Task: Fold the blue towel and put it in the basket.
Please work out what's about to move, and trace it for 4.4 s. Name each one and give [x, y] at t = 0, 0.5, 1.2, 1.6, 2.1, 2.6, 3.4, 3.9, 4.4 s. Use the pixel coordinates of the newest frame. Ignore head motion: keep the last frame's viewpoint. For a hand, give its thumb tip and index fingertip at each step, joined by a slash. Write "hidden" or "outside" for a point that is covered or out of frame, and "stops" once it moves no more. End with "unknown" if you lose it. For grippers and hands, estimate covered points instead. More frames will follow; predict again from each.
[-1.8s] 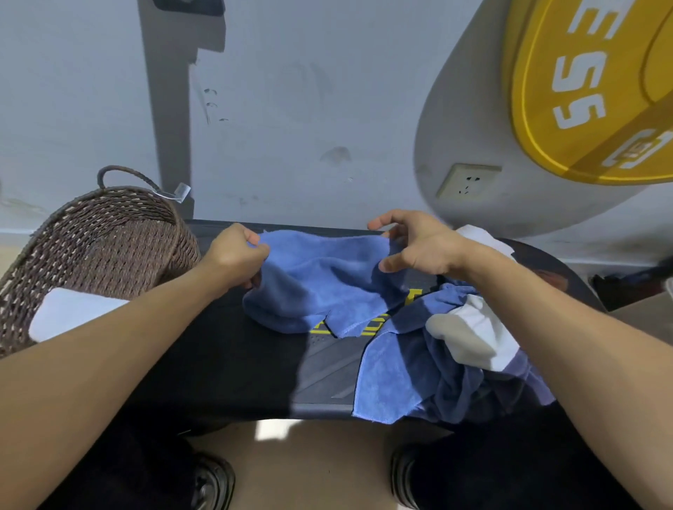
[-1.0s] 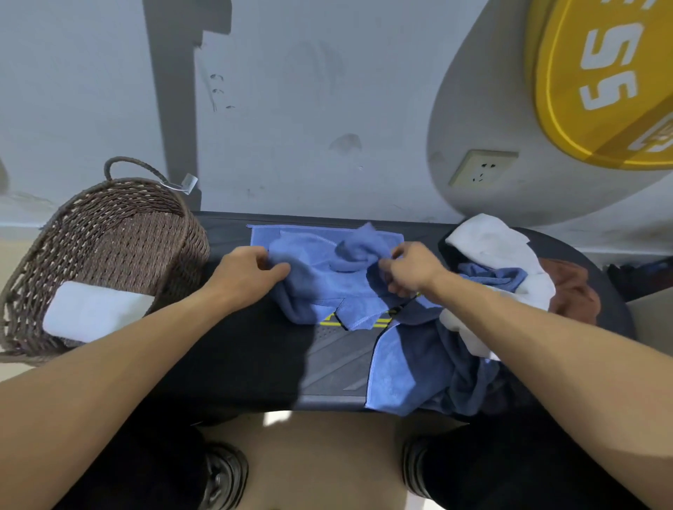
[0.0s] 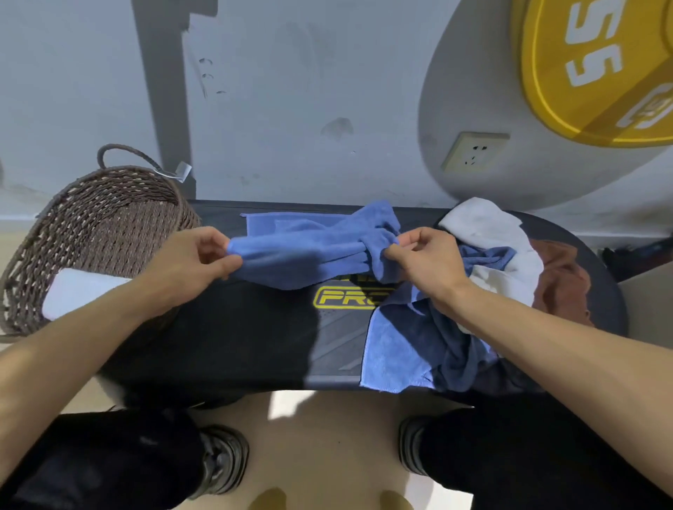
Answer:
blue towel: [316, 250] [324, 293] [330, 298] [319, 297] [320, 298] [313, 299] [301, 303] [294, 299] [289, 300]
left hand: [239, 260]/[232, 255] [245, 345]/[238, 343] [259, 347]/[252, 353] [241, 363]/[225, 365] [238, 369]/[229, 374] [233, 370]/[221, 374] [204, 384]/[197, 383] [205, 356]/[200, 366] [203, 374]/[190, 378]
right hand: [386, 251]/[395, 247] [394, 353]/[411, 345] [314, 239]/[313, 233] [283, 232]/[289, 229] [269, 227]/[274, 223] [263, 226]/[269, 224] [254, 225]/[252, 219] [234, 214]/[249, 218] [233, 212]/[238, 218]

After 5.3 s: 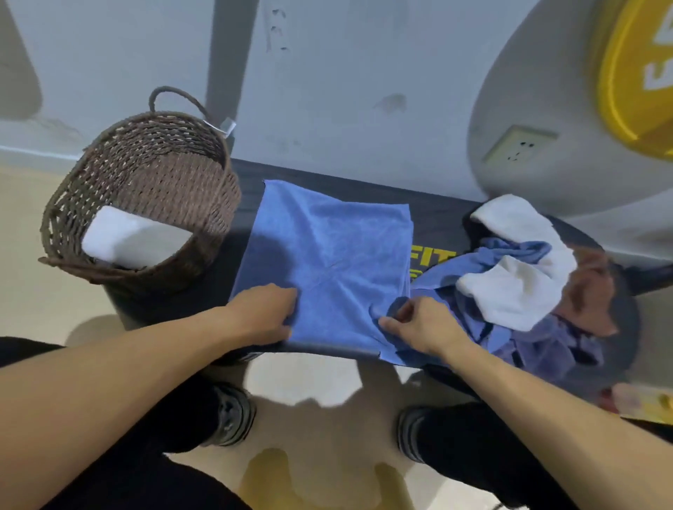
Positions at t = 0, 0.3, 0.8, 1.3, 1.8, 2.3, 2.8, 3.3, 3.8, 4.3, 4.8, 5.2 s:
blue towel: [328, 265] [333, 270] [334, 273] [333, 274] [328, 275] [328, 278] [329, 276] [329, 274] [327, 279] [322, 281] [325, 275] [322, 275]
left hand: [286, 324]/[282, 314] [291, 325]/[283, 318] [252, 330]/[229, 315] [300, 243]/[294, 231] [301, 243]/[292, 220] [301, 244]/[292, 220] [341, 216]/[343, 197] [339, 216]/[339, 199] [321, 194]/[325, 202] [323, 201]/[322, 195] [320, 193]/[316, 192] [312, 194]/[300, 193]
right hand: [381, 320]/[409, 334] [392, 333]/[405, 341] [416, 359]/[423, 343] [411, 299]/[422, 300] [407, 234]/[414, 243] [403, 257]/[415, 256] [392, 221]/[404, 218] [404, 211]/[408, 213] [415, 223]/[418, 229] [409, 224]/[409, 218] [402, 217]/[407, 214] [402, 217]/[409, 208]

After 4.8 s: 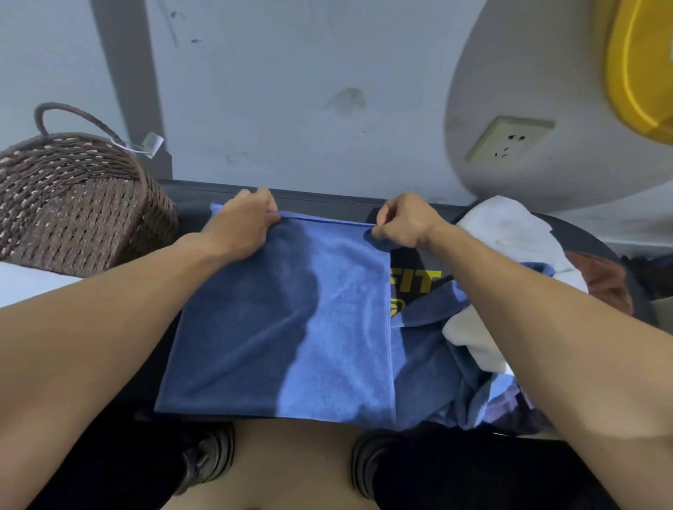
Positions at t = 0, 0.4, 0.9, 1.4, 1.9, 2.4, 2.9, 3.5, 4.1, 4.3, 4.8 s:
blue towel: [287, 313] [284, 312] [288, 308] [288, 308] [290, 309] [290, 309] [295, 312] [292, 318] [296, 319] [296, 322] [290, 329]
left hand: [274, 213]/[269, 213] [266, 215]/[251, 215] [241, 211]/[228, 213] [226, 211]/[219, 209] [357, 270]/[354, 258] [350, 285]/[350, 265] [338, 256]/[348, 240] [339, 260]/[347, 239] [210, 421]/[211, 396] [199, 407]/[200, 402] [202, 405]/[183, 391]
right hand: [374, 235]/[380, 232] [375, 234]/[382, 223] [385, 231]/[380, 230] [387, 229]/[391, 233] [386, 228]/[392, 235] [395, 222]/[402, 232] [369, 362]/[399, 367] [374, 402]/[395, 415] [375, 406]/[391, 405] [375, 418]/[391, 410] [379, 419]/[399, 430]

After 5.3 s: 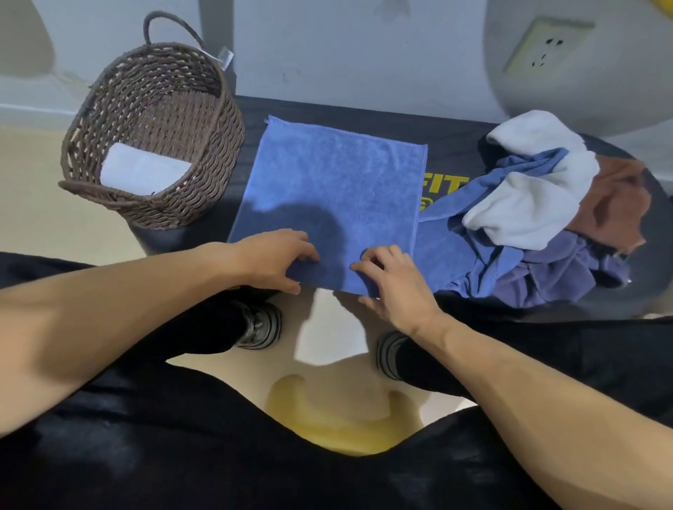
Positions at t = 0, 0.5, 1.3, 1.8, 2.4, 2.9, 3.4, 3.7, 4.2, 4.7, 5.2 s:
blue towel: [331, 204] [330, 193] [335, 195] [324, 225] [323, 218] [334, 240] [337, 239] [335, 236] [332, 231] [335, 233] [335, 237]
left hand: [301, 290]/[317, 259] [310, 259]/[301, 260] [290, 272]/[294, 257] [265, 252]/[260, 251] [258, 201]/[237, 214] [261, 245]/[257, 249] [256, 198]/[253, 210] [254, 193]/[247, 204] [255, 187]/[248, 201] [247, 225]/[242, 240] [243, 227]/[232, 222]
right hand: [362, 302]/[357, 269] [368, 235]/[380, 259] [374, 254]/[386, 249] [396, 300]/[412, 290] [399, 223]/[399, 233] [424, 243]/[429, 247] [423, 215]/[429, 227] [431, 214]/[431, 220] [430, 208]/[429, 218] [418, 235]/[427, 245] [415, 243]/[439, 258]

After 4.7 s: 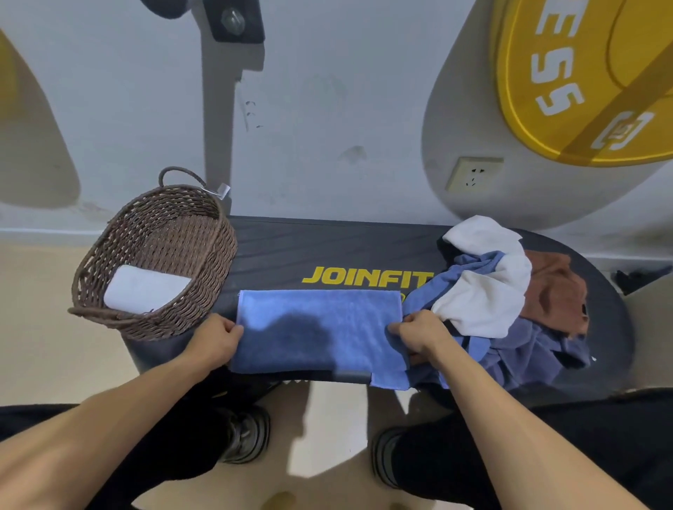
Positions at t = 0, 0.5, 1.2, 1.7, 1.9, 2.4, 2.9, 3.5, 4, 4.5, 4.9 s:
blue towel: [319, 332] [318, 336] [317, 336] [299, 337] [299, 336] [285, 335] [275, 336] [276, 335] [284, 325] [293, 335] [338, 361]
left hand: [236, 330]/[231, 346] [233, 333]/[222, 329] [329, 359]/[338, 330] [340, 305]/[339, 324] [308, 320]/[306, 323] [272, 337]/[261, 341] [246, 339]/[229, 349] [261, 350]/[249, 346] [260, 341]/[261, 311] [290, 300]/[302, 297] [293, 321]/[301, 313]
right hand: [394, 329]/[404, 338] [393, 336]/[416, 350] [364, 336]/[367, 333] [311, 327]/[315, 317] [319, 333]/[325, 315] [301, 364]/[298, 346] [297, 365]/[293, 353] [292, 381]/[297, 354] [309, 341]/[305, 314] [317, 336]/[317, 302] [358, 318]/[369, 335]

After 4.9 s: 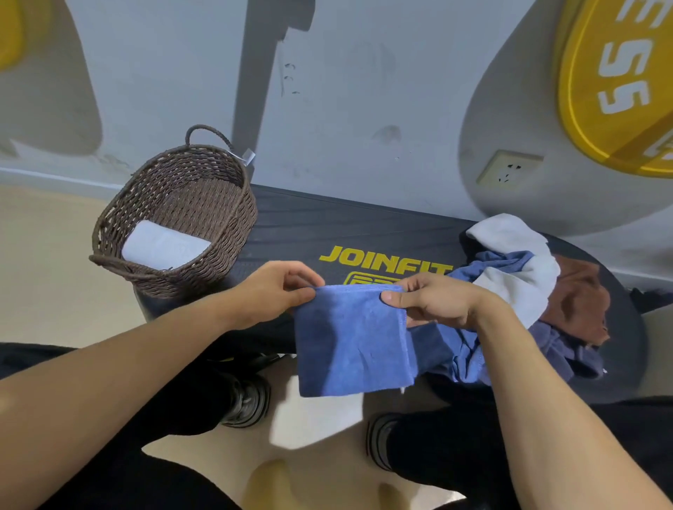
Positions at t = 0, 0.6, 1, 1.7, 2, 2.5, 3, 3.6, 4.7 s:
blue towel: [352, 340] [350, 330] [353, 332] [351, 324] [352, 319] [354, 317] [352, 317] [348, 313] [348, 284]
left hand: [312, 295]/[321, 288] [320, 300]/[314, 297] [324, 303]/[309, 298] [318, 382]/[338, 337] [321, 347]/[333, 334] [333, 324]/[321, 315] [332, 303]/[311, 299] [331, 300]/[321, 316] [347, 258]/[354, 246]
right hand: [378, 300]/[385, 319] [376, 309]/[379, 293] [392, 303]/[395, 301] [355, 391]/[348, 337] [356, 369]/[353, 336] [370, 316]/[373, 314] [373, 297]/[390, 314] [371, 292]/[395, 310] [326, 289]/[345, 285]

